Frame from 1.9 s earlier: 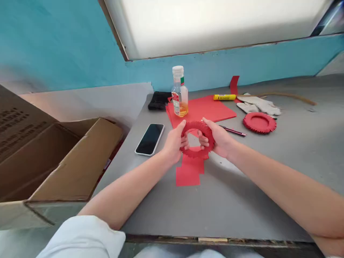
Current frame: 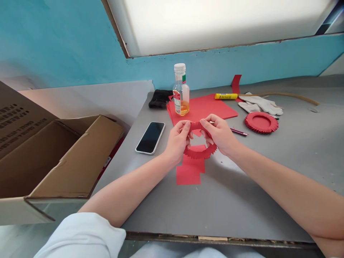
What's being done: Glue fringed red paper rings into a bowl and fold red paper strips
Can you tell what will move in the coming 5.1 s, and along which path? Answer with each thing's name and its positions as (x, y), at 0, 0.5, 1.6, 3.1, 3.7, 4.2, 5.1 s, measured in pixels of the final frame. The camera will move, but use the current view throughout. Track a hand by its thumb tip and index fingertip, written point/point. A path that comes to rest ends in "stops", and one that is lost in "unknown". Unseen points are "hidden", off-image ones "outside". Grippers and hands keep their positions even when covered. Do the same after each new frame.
left hand: (190, 122)/(193, 126) (191, 126)/(195, 130) (193, 126)/(192, 135) (189, 122)/(188, 132) (194, 127)/(190, 134) (190, 124)/(188, 132) (193, 125)/(191, 133)
right hand: (201, 121)/(205, 126) (198, 124)/(204, 129) (196, 127)/(203, 133) (205, 116)/(204, 124) (198, 126)/(205, 133) (198, 125)/(204, 130) (195, 131)/(198, 135)

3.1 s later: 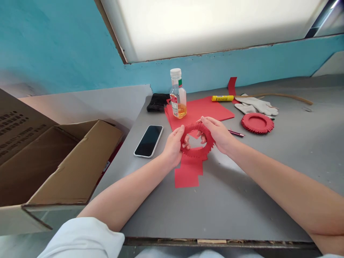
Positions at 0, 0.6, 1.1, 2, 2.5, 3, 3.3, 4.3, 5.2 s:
fringed red paper ring: (197, 140) (197, 147) (197, 145) (196, 147) (196, 136) (198, 146) (198, 148) (200, 132) (199, 144)
left hand: (186, 125)/(185, 134) (191, 129)/(187, 136) (187, 127)/(185, 135) (189, 127)/(188, 135) (179, 120)/(191, 130) (188, 124)/(190, 137) (191, 127)/(189, 139) (186, 125)/(190, 126) (194, 130)/(198, 130)
right hand: (200, 118)/(200, 126) (194, 128)/(202, 135) (195, 127)/(200, 132) (192, 133)/(195, 137) (201, 120)/(202, 123) (194, 128)/(197, 134) (193, 130)/(199, 136) (207, 117)/(207, 120) (197, 126)/(199, 130)

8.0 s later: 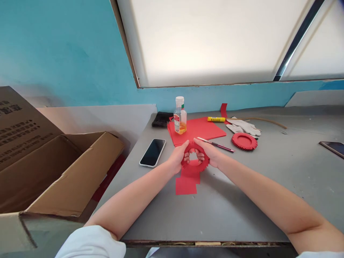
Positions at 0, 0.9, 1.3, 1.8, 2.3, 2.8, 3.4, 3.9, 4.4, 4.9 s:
fringed red paper ring: (195, 157) (218, 156) (218, 163) (226, 152) (243, 147) (246, 139) (244, 139) (238, 140) stops
small pile of red paper squares: (188, 181) (188, 181) (188, 181) (188, 181) (188, 181) (188, 181) (188, 181) (188, 181) (190, 178) (185, 171)
left hand: (189, 140)/(191, 152) (207, 139)/(213, 154) (214, 146)/(216, 158) (221, 146)/(220, 148) (222, 151)/(221, 147) (198, 157)/(200, 156) (199, 159)/(200, 160) (198, 156)/(199, 157) (191, 178)/(195, 153) (187, 170)/(192, 156)
right hand: (195, 139)/(198, 152) (237, 140)/(230, 154) (233, 154)/(226, 158) (236, 152)/(235, 152) (251, 140)/(251, 140) (251, 136)/(255, 138) (245, 137)/(252, 139) (239, 139)/(245, 138) (217, 150)/(215, 151) (188, 172)/(188, 163)

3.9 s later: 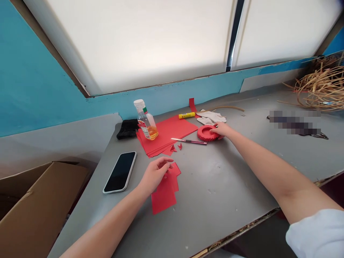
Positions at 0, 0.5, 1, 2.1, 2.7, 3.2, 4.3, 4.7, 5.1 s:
fringed red paper ring: (209, 131) (206, 134) (206, 134) (206, 134) (206, 134) (205, 133) (229, 152) (229, 156) (229, 156)
fringed red paper ring: (213, 132) (213, 132) (213, 132) (213, 132) (213, 132) (213, 132) (213, 132) (208, 134) (206, 132)
fringed red paper disc: (213, 133) (213, 133) (213, 133) (213, 133) (213, 133) (213, 133) (213, 133) (208, 135) (206, 133)
small pile of red paper squares: (165, 191) (168, 187) (162, 181) (162, 172) (162, 170) (164, 167) (157, 165) stops
dark red craft knife: (190, 141) (190, 141) (190, 141) (190, 141) (190, 141) (190, 141) (194, 142) (189, 142) (182, 141)
left hand: (170, 162)/(173, 162) (168, 189)/(168, 158) (162, 181)/(167, 163) (161, 184)/(166, 167) (163, 178)/(167, 166) (158, 173)/(162, 161) (190, 142)/(193, 145) (193, 143)/(195, 144) (203, 148)/(201, 147)
right hand: (209, 131)/(214, 128) (188, 150)/(188, 150) (164, 183)/(164, 171) (162, 177)/(160, 169) (162, 177)/(159, 169) (204, 138)/(203, 132) (232, 162)/(224, 154) (210, 130)/(211, 126) (205, 129)/(205, 123)

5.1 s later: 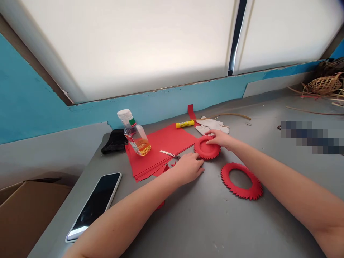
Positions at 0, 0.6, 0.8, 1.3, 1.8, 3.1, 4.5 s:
fringed red paper ring: (207, 147) (190, 205) (188, 216) (189, 220) (141, 197) (138, 220) (138, 220)
fringed red paper disc: (207, 148) (189, 205) (186, 217) (184, 224) (185, 232) (185, 232) (187, 224)
yellow glue stick: (185, 124) (185, 124) (185, 124) (182, 121) (203, 169) (223, 161) (196, 181)
yellow glue stick cap: (178, 125) (178, 125) (178, 125) (177, 119) (193, 196) (168, 188) (188, 178)
left hand: (204, 169)/(202, 167) (185, 193)/(183, 176) (178, 210)/(183, 187) (179, 207)/(183, 190) (142, 188)/(145, 171) (182, 202)/(178, 194) (198, 252)/(185, 218)
right hand: (206, 142)/(206, 135) (197, 148)/(194, 137) (190, 127)/(188, 122) (183, 126)/(182, 121) (189, 179)/(194, 162) (218, 160)/(219, 161) (188, 197)/(194, 189)

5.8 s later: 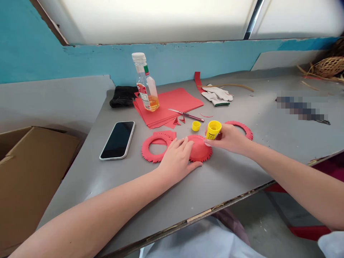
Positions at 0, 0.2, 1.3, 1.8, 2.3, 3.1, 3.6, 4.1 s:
fringed red paper disc: (198, 148) (196, 148) (191, 152) (196, 155) (192, 155) (196, 158) (199, 157) (201, 154)
yellow glue stick: (213, 132) (214, 143) (197, 152) (209, 144) (196, 155) (181, 148) (184, 145) (191, 130)
left hand: (202, 163)/(194, 146) (202, 164)/(194, 145) (198, 167)/(196, 132) (190, 176)/(188, 163) (221, 220)/(209, 182) (215, 205)/(208, 181) stops
right hand: (206, 141)/(208, 137) (208, 152)/(211, 148) (192, 164)/(196, 160) (199, 158)/(198, 150) (191, 167)/(190, 162) (181, 160)/(186, 154) (183, 156)/(188, 150) (188, 140)/(191, 135)

